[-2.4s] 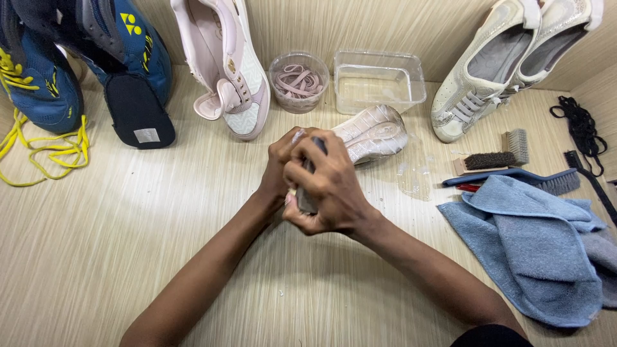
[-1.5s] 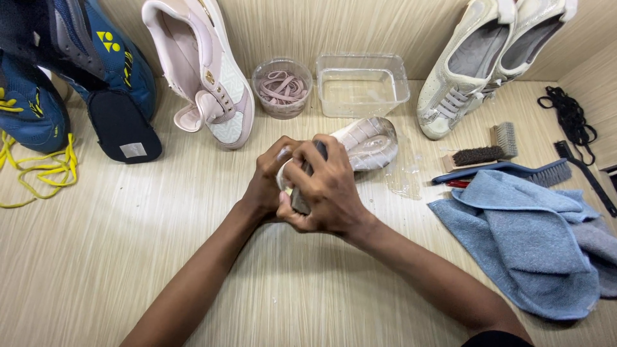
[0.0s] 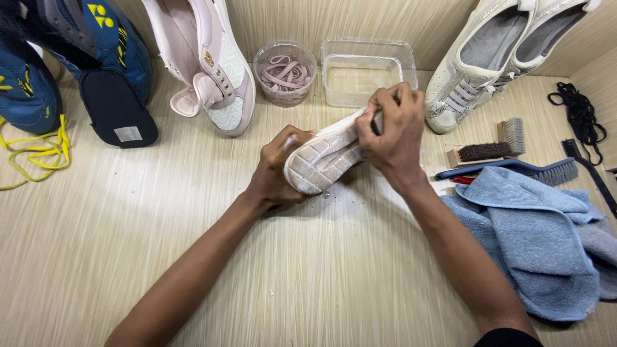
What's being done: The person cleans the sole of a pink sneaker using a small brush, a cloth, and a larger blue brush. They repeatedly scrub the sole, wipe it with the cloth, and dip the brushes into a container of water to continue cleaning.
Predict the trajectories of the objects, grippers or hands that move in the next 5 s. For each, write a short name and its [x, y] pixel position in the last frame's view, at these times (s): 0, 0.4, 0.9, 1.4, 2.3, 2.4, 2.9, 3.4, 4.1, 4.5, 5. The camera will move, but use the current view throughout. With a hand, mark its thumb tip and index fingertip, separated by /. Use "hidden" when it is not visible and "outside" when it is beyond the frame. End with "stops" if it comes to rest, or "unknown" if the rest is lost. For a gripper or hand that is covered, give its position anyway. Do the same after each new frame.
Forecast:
pink sneaker: [342, 147] [340, 149] [338, 145] [338, 139] [338, 138] [339, 137] [337, 137] [333, 137] [354, 114] [334, 138] [349, 112]
small black brush with pale yellow bristles: [378, 121] [343, 140] [341, 138] [402, 133] [404, 168] [404, 168] [404, 168] hidden hidden hidden hidden
blue microfiber cloth: [525, 239] [525, 239] [525, 239] [525, 239] [525, 239] [525, 239] [519, 221] [408, 175] [321, 171] [370, 183] [345, 162]
left hand: [327, 186]/[315, 144] [328, 182]/[315, 141] [326, 182]/[313, 133] [322, 176]/[309, 131] [323, 175]/[302, 129] [324, 174]/[301, 128] [326, 174]/[303, 128] [327, 171]/[305, 131] [311, 161]/[303, 135] [321, 181]/[309, 132] [298, 144]/[290, 133]
right hand: [367, 115]/[374, 115] [328, 146]/[335, 139] [325, 142]/[336, 135] [405, 112]/[398, 114] [418, 145]/[429, 135] [440, 151]/[462, 128] [536, 136]/[543, 139] [422, 147]/[424, 122] [288, 185]/[291, 167] [381, 189]/[381, 193] [298, 184]/[296, 174]

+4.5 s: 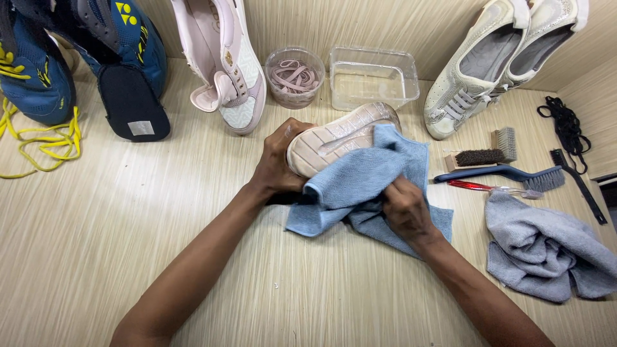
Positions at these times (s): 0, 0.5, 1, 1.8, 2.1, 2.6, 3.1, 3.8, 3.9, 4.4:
pink sneaker: [342, 137] [354, 114] [343, 146] [344, 152] [342, 150] [335, 141] [336, 136] stops
blue microfiber cloth: [371, 183] [350, 162] [395, 177] [420, 176] [417, 183] [429, 196] [414, 204] stops
wooden brush with dark brown bristles: [476, 158] [476, 158] [476, 158] [476, 158] [476, 158] [476, 158] [476, 158] [469, 147] [465, 148] [471, 153]
left hand: [328, 178]/[319, 130] [304, 143]/[297, 132] [326, 179]/[318, 138] [324, 188]/[318, 146] [320, 186]/[313, 143] [310, 173]/[297, 125] [322, 167]/[298, 123] [320, 166]/[297, 122] stops
right hand: [382, 189]/[382, 193] [305, 181]/[303, 171] [385, 179]/[379, 178] [370, 164]/[370, 150] [406, 169]/[399, 154] [399, 169]/[420, 198] [483, 151]/[475, 139] [469, 144]/[477, 142] [464, 146]/[474, 136] [420, 155]/[438, 162]

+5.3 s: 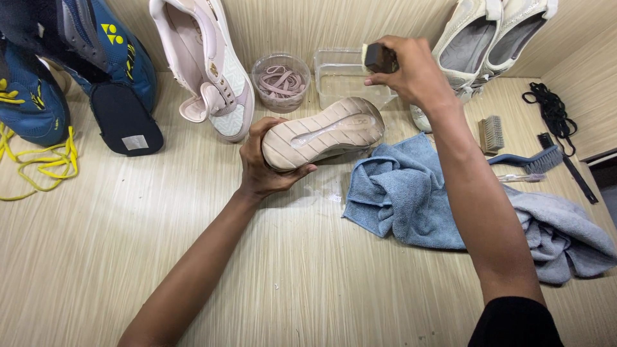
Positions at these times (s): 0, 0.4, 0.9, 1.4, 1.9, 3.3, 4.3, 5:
pink sneaker: [323, 133] [320, 128] [318, 128] [318, 128] [314, 129] [326, 121] [333, 122] [336, 127]
small black brush with pale yellow bristles: [379, 58] [358, 68] [358, 62] [357, 49] [331, 82] [330, 146] [306, 170] [339, 147]
left hand: [316, 168]/[277, 121] [310, 159]/[273, 113] [308, 155]/[273, 112] [312, 163]/[276, 109] [313, 151]/[282, 116] [325, 158]/[302, 126] [321, 155]/[300, 128] [325, 169]/[310, 134]
right hand: [364, 86]/[372, 60] [356, 90]/[357, 66] [355, 83]/[365, 52] [343, 65]/[350, 56] [331, 85]/[329, 72] [312, 150]/[323, 139] [279, 177]/[293, 168] [311, 161]/[325, 152]

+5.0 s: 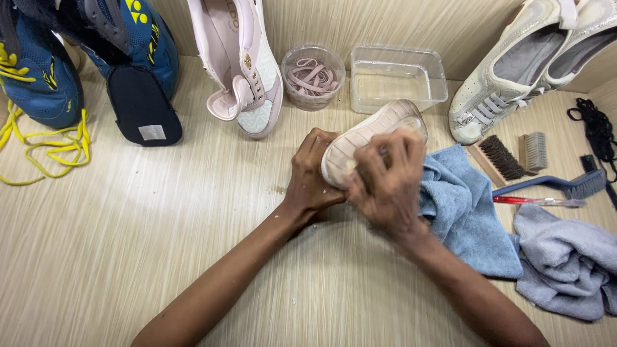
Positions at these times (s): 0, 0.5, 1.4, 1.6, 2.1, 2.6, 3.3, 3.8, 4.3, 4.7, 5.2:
pink sneaker: [371, 137] [367, 141] [375, 140] [374, 138] [369, 134] [374, 141] [366, 140] [377, 134] [384, 137] [390, 137] [373, 142]
small black brush with pale yellow bristles: [376, 162] [382, 154] [351, 196] [345, 199] [365, 165] [351, 133] [311, 180] [327, 151] [338, 155] [345, 139] [347, 121]
left hand: [355, 180]/[342, 141] [361, 179]/[341, 143] [355, 180]/[340, 142] [356, 174]/[339, 141] [353, 174]/[340, 139] [364, 170]/[339, 140] [358, 159]/[349, 137] [341, 151]/[342, 135] [355, 170]/[346, 146] stops
right hand: [346, 175]/[359, 164] [361, 158]/[367, 150] [328, 206]/[339, 191] [326, 206]/[336, 192] [348, 175]/[357, 164] [318, 156]/[332, 139] [292, 211]/[293, 198] [308, 167]/[315, 155] [317, 188]/[315, 173] [325, 158]/[330, 144] [333, 131]/[337, 123]

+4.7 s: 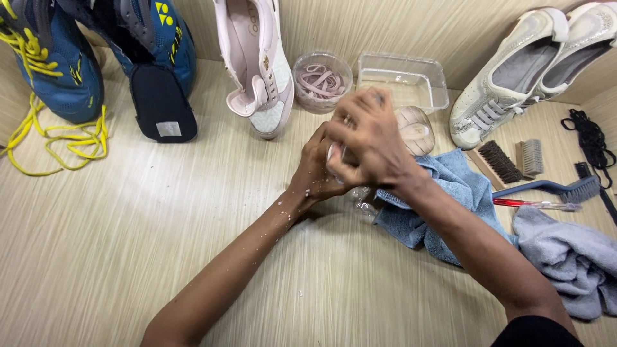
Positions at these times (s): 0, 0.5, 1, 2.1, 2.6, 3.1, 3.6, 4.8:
pink sneaker: [395, 135] [379, 140] [382, 136] [377, 135] [377, 131] [390, 133] [383, 137] [377, 127]
small black brush with pale yellow bristles: [353, 135] [355, 119] [362, 140] [354, 121] [352, 112] [342, 123] [333, 146] [349, 103]
left hand: [362, 164]/[350, 139] [359, 166]/[350, 135] [355, 158]/[349, 136] [360, 165]/[347, 128] [357, 163]/[347, 119] [350, 167]/[337, 118] [320, 162]/[320, 151] [321, 157]/[316, 141]
right hand: [333, 153]/[339, 140] [341, 128]/[345, 121] [348, 148]/[353, 143] [340, 128]/[344, 119] [329, 129]/[336, 124] [321, 144]/[323, 138] [316, 154]/[320, 143] [317, 133]/[323, 112]

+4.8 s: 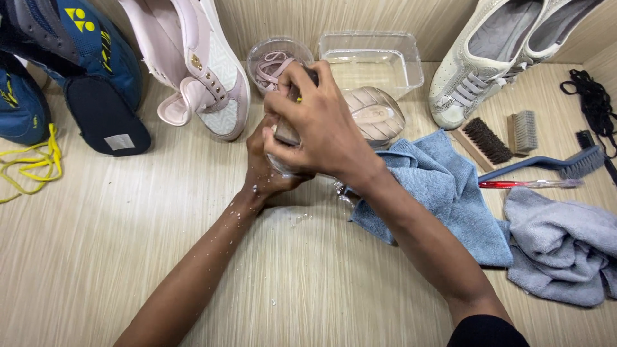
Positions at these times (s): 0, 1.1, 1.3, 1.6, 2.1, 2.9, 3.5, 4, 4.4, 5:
pink sneaker: [349, 122] [347, 127] [344, 136] [338, 140] [348, 133] [336, 136] [355, 134] [349, 139] [354, 137] [350, 133]
small black brush with pale yellow bristles: [295, 108] [291, 113] [275, 152] [257, 172] [285, 111] [266, 170] [307, 122] [291, 152] [302, 123] [296, 134]
left hand: [292, 160]/[286, 144] [277, 175]/[269, 156] [279, 174]/[271, 155] [278, 168]/[269, 148] [304, 166]/[292, 137] [266, 185]/[268, 146] [295, 159]/[294, 126] [284, 157]/[278, 134] [292, 171]/[282, 150] [323, 161]/[302, 128]
right hand: [262, 145]/[267, 121] [266, 146]/[273, 121] [255, 169]/[262, 146] [247, 188]/[251, 165] [266, 134]/[276, 121] [252, 150]/[264, 136] [278, 150]/[288, 140] [269, 173]/[280, 161] [274, 148]/[281, 132] [272, 156]/[279, 144]

